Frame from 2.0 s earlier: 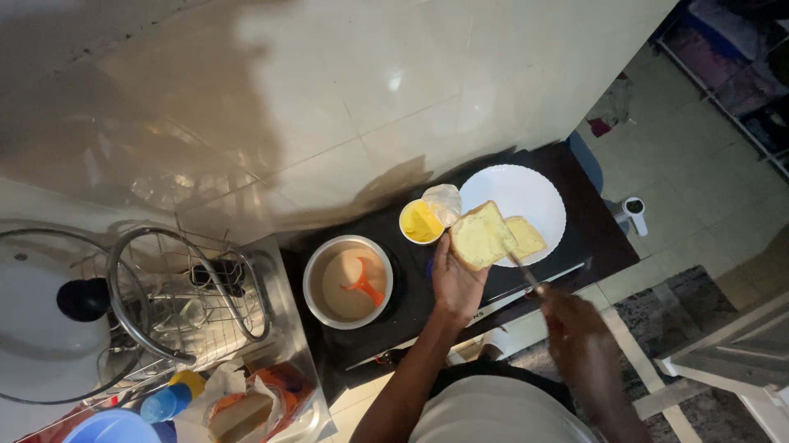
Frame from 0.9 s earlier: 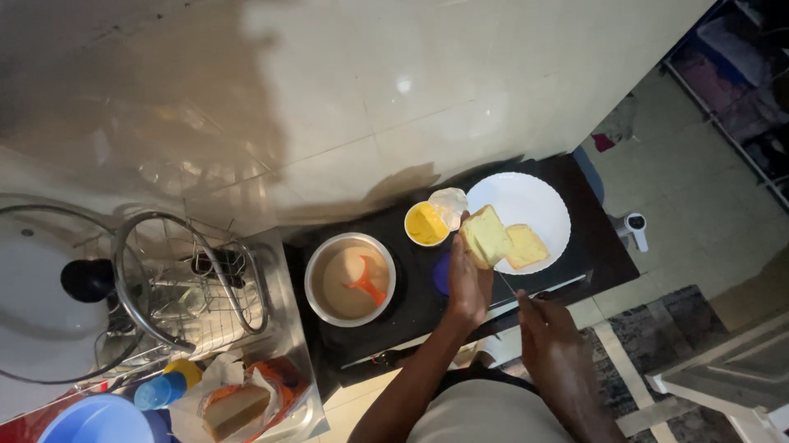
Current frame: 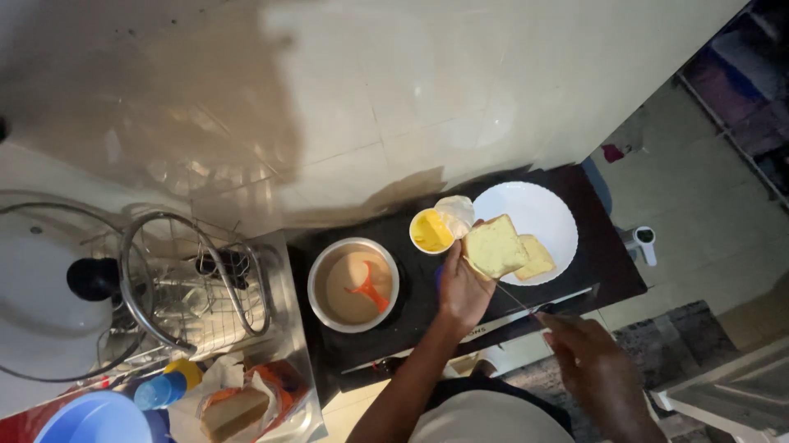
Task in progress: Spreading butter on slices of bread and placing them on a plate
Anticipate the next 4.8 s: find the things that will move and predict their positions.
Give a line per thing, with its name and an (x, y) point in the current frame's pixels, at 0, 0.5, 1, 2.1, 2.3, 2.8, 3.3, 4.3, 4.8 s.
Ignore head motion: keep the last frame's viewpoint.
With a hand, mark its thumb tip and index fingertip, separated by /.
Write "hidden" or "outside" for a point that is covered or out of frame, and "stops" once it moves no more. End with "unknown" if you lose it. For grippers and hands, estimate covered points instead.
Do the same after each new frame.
red-handled knife: (518, 302) (530, 300) (521, 301) (552, 285) (548, 290) (555, 299) (520, 296) (548, 211) (540, 220)
bread slice: (494, 247) (498, 250) (495, 247) (501, 255) (501, 256) (493, 254) (500, 254) (496, 279) (507, 270)
left hand: (458, 242)/(479, 223) (458, 241)/(482, 224) (458, 241)/(477, 225) (462, 246)/(487, 230) (465, 248)/(487, 234) (458, 246)/(481, 231) (467, 251)/(487, 231) (457, 261)/(488, 261) (465, 247)/(499, 251)
right hand: (550, 340)/(539, 312) (563, 340)/(553, 311) (587, 367)/(551, 324) (583, 336)/(580, 311) (578, 342)/(570, 311) (595, 371)/(581, 330) (552, 354)/(547, 327) (545, 241)/(554, 238) (537, 245)/(542, 252)

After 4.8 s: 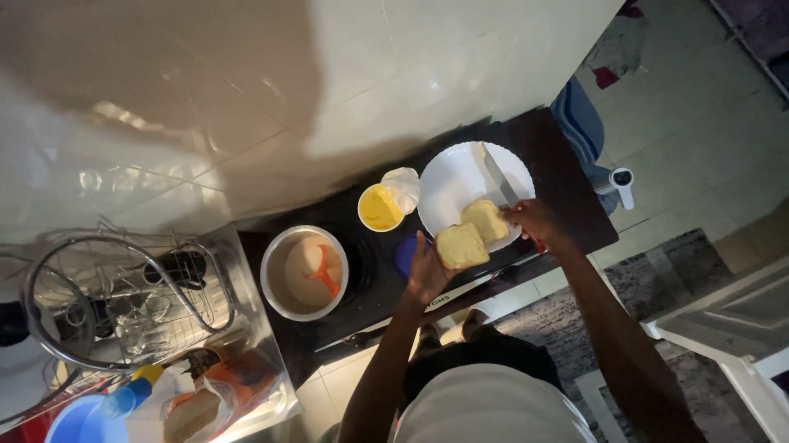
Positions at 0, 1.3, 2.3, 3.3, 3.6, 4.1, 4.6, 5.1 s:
red-handled knife: (502, 183) (442, 274) (521, 258) (570, 274) (545, 267) (474, 208) (442, 228) (452, 260)
bread slice: (461, 246) (460, 243) (459, 196) (467, 184) (463, 179) stops
bread slice: (486, 220) (457, 243) (467, 199) hidden hidden hidden hidden hidden
left hand: (416, 226)/(455, 225) (424, 223)/(455, 220) (465, 206)/(465, 198) (454, 179)/(473, 182) (454, 166)/(468, 156) (244, 395)/(230, 385) (221, 410)/(217, 388) (208, 424)/(216, 386)
right hand: (498, 212)/(506, 217) (475, 270)/(475, 270) (517, 289)/(527, 268) (571, 303)/(569, 284) (548, 293)/(547, 284) (496, 229)/(477, 228) (446, 260)/(448, 247) (450, 300)/(452, 287)

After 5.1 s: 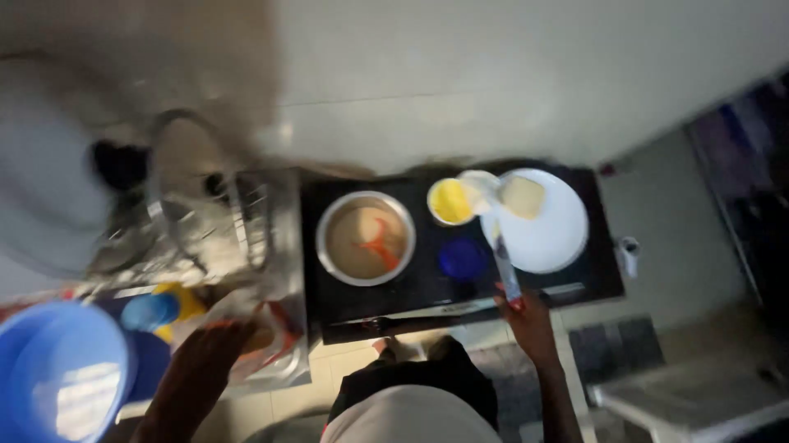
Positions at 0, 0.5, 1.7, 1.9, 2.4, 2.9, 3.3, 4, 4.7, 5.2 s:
red-handled knife: (504, 265) (509, 255) (523, 219) (534, 220) (512, 228) (487, 223) (476, 213) (463, 217) (468, 222) (512, 244)
bread slice: hidden (216, 338) (476, 252) (464, 251) (492, 252) (459, 261) (462, 261) (470, 261) (466, 265) (468, 244)
bread slice: hidden hidden (505, 244) (508, 242) (500, 229) hidden hidden hidden hidden hidden
left hand: (219, 367)/(247, 325) (312, 369)/(289, 328) (472, 242)/(478, 251) (443, 270)/(453, 238) (477, 228)/(484, 237) (443, 243)/(444, 244) (457, 249)/(435, 231) (466, 245)/(441, 220) (465, 250)/(444, 226) (451, 223)/(460, 224)
right hand: (495, 302)/(495, 291) (500, 287)/(507, 269) (514, 243)/(512, 250) (530, 233)/(518, 247) (510, 239)/(497, 251) (494, 237)/(494, 235) (487, 223)/(483, 216) (481, 228)/(478, 229) (488, 232)/(480, 226) (535, 271)/(532, 257)

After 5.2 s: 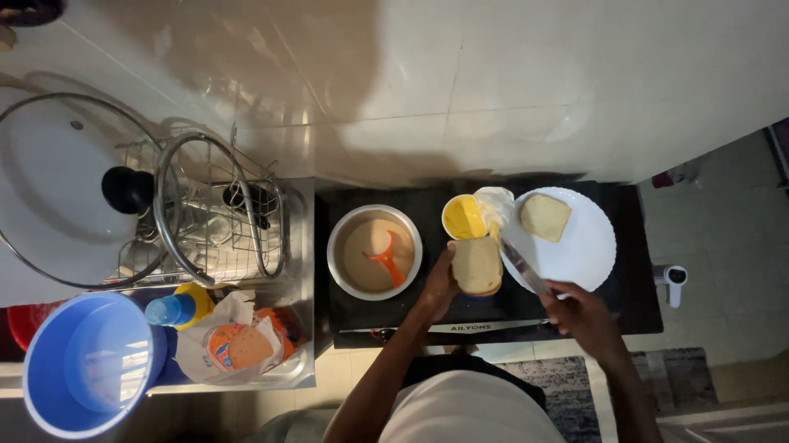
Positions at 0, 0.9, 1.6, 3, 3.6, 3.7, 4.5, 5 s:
red-handled knife: (524, 268) (538, 285) (539, 287) (535, 287) (532, 302) (525, 310) (546, 281) (535, 281)
bread slice: (476, 265) (494, 250) (500, 261) (510, 267) (506, 263) stops
left hand: (458, 242)/(471, 243) (462, 241)/(482, 231) (465, 249)/(490, 239) (477, 249)/(502, 239) (471, 245)/(499, 237) (470, 244)/(497, 234) (469, 250)/(493, 237) (464, 249)/(494, 235)
right hand: (544, 300)/(544, 285) (564, 344)/(561, 313) (551, 328)/(552, 306) (563, 340)/(560, 312) (552, 344)/(549, 314) (545, 350)/(541, 322) (562, 333)/(567, 306) (549, 343)/(552, 313)

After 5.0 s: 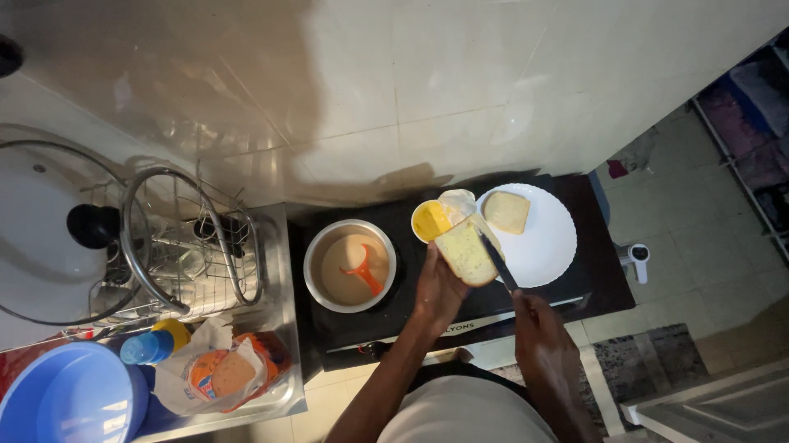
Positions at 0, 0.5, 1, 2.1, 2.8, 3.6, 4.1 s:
red-handled knife: (499, 265) (499, 267) (493, 287) (493, 289) (489, 300) (512, 288) (500, 281)
bread slice: (467, 252) (470, 250) (464, 250) (450, 242) stops
left hand: (430, 244)/(457, 228) (431, 243)/(457, 227) (427, 245)/(451, 230) (413, 237)/(441, 224) (410, 233)/(436, 220) (415, 235)/(440, 222) (408, 238)/(434, 226)
right hand: (521, 321)/(519, 291) (520, 313)/(515, 287) (506, 317)/(500, 294) (525, 329)/(513, 301) (519, 336)/(509, 311) (529, 324)/(524, 297) (532, 332)/(522, 301)

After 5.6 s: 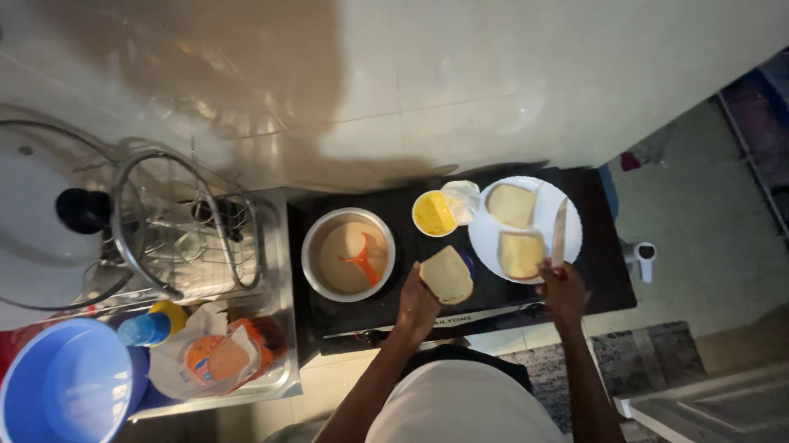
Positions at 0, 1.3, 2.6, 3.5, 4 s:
red-handled knife: (558, 236) (447, 220) (493, 253) (485, 282) (482, 290)
bread slice: (446, 274) (437, 289) (454, 246) stops
left hand: (416, 258)/(439, 259) (406, 272)/(433, 272) (420, 236)/(442, 222) (419, 245)/(444, 229) (421, 245)/(446, 229)
right hand: (538, 264)/(546, 267) (464, 223)/(469, 226) (525, 301)/(515, 271) (513, 322)/(504, 297) (507, 325)/(500, 302)

